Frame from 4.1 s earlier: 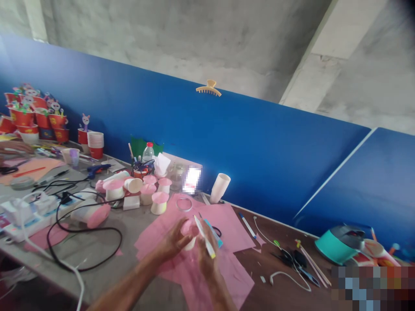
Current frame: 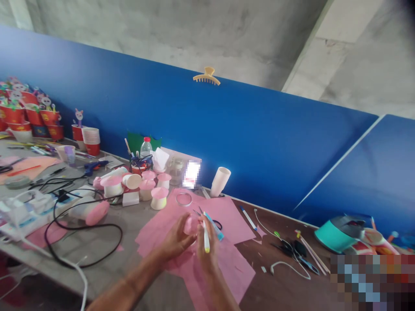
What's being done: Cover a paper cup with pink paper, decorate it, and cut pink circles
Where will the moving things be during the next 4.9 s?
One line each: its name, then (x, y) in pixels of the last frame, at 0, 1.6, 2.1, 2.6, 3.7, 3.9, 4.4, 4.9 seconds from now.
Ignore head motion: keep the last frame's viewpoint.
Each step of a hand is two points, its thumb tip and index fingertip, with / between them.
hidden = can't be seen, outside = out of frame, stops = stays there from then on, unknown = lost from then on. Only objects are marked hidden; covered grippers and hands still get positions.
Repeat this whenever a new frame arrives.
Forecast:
paper cup covered with pink paper: (192, 227) (191, 240) hidden hidden (191, 240) stops
white marker with yellow end: (206, 237) (214, 233) (219, 233) (220, 234) (214, 236) (217, 235) (214, 235) (213, 236)
left hand: (197, 233)/(191, 215) (197, 235)/(198, 222) unknown
right hand: (201, 225)/(200, 215) (204, 223)/(203, 222) (211, 221)/(209, 218) (211, 224)/(203, 232) (204, 227)/(199, 238) (208, 225)/(202, 234) (207, 226)/(200, 235) (204, 227)/(198, 237)

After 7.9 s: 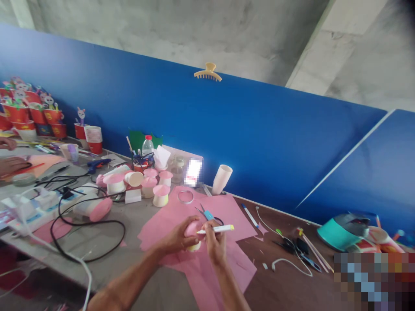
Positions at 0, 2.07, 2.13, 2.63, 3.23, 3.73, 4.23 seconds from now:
white marker with yellow end: (216, 229) (214, 236) (213, 236) stops
left hand: (199, 241)/(200, 221) (198, 235)/(196, 215) stops
right hand: (204, 221)/(204, 232) (203, 226)/(197, 232) stops

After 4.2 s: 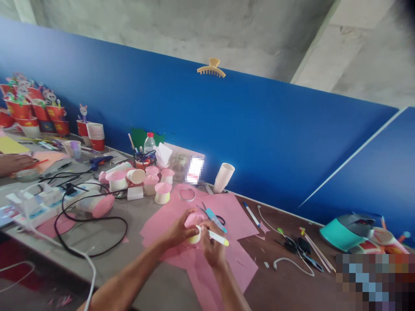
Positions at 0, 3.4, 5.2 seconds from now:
white marker with yellow end: (213, 235) (216, 230) (212, 227)
left hand: (198, 230)/(196, 212) (200, 230)/(198, 211) (196, 223)/(192, 203)
right hand: (205, 225)/(198, 230) (208, 221)/(202, 228) (206, 220)/(206, 210)

